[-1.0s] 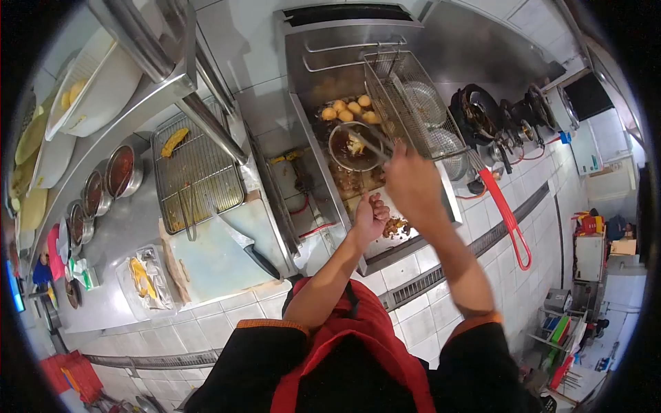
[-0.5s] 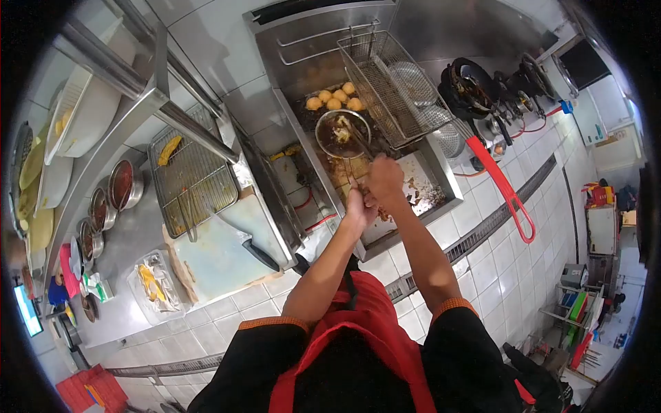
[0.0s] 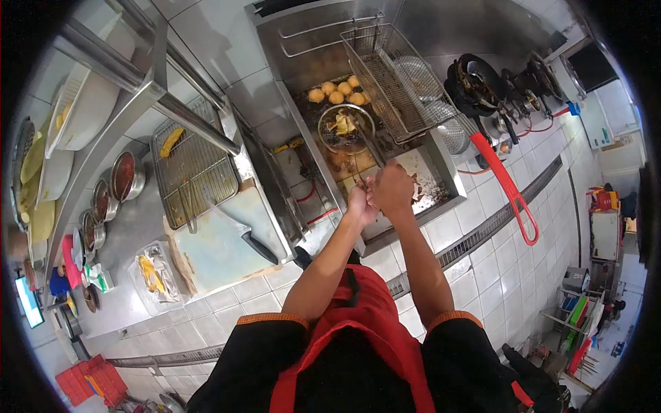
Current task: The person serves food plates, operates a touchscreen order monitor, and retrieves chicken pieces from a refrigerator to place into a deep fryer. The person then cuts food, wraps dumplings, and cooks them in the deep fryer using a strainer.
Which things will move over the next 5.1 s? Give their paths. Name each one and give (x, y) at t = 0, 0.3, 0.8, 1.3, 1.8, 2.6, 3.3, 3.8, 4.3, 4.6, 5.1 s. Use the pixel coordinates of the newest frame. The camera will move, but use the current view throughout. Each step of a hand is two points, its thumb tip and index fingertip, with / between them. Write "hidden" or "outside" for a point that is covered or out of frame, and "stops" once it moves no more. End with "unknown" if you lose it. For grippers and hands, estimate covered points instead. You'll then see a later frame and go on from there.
round wire mesh strainer: (346, 130) (346, 128) (347, 130) (347, 132) (362, 135) (355, 131) stops
metal tongs: (372, 148) (359, 149) (362, 149) (359, 146) (367, 149) (369, 154) (372, 146) (378, 154) (367, 159) (372, 159) (395, 162)
bunch of yellow dumplings: (343, 125) (342, 129) (345, 128) (345, 129) (358, 133) (351, 127) (354, 128) (347, 127) (350, 125) (348, 126) (346, 131)
left hand: (359, 179)/(371, 179) (364, 178)/(373, 178) (370, 182)/(375, 179) (370, 181)/(378, 178) (366, 172)/(379, 170) (370, 184)/(378, 184) (375, 183)/(384, 179) (372, 180)/(377, 174) (375, 180)/(381, 178) (371, 179)/(381, 178) (369, 182)/(377, 180)
right hand: (379, 175)/(389, 172) (372, 176)/(379, 169) (376, 170)/(379, 168) (371, 171)/(376, 167) (366, 172)/(365, 173) (377, 178)/(384, 174) (381, 171)/(382, 170) (382, 178)/(391, 176) (377, 180)/(388, 183) (378, 180)/(387, 178) (406, 187)/(411, 181)

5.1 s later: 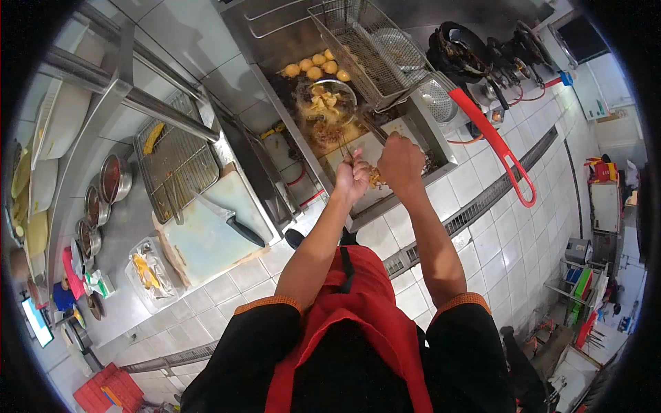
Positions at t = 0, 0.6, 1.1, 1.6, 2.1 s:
round wire mesh strainer: (330, 103) (333, 105) (333, 104) (332, 103) (311, 103)
metal tongs: (373, 129) (337, 118) (349, 113) (344, 119) (320, 79)
left hand: (351, 154)/(358, 151) (357, 154)/(370, 149) (358, 157)/(365, 155) (354, 149)/(370, 144) (351, 157)/(368, 155)
right hand: (387, 155)/(392, 148) (357, 142)/(357, 144) (367, 143)/(369, 138) (360, 146)/(364, 140) (324, 102)/(328, 100)

